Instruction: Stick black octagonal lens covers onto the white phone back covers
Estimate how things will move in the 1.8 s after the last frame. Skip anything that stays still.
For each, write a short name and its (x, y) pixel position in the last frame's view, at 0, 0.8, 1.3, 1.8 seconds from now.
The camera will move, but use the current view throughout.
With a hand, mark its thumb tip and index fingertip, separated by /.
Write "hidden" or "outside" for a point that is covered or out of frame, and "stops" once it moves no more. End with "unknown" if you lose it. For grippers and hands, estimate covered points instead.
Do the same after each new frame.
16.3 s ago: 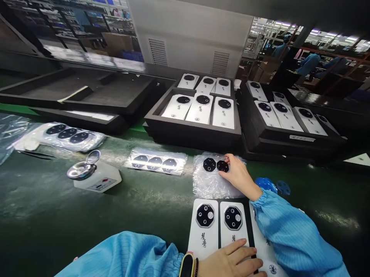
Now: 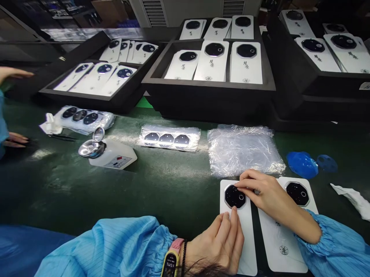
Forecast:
right hand: (239, 183)/(233, 190) (248, 188)/(236, 197) (246, 186)/(233, 188) (241, 187)/(238, 192)

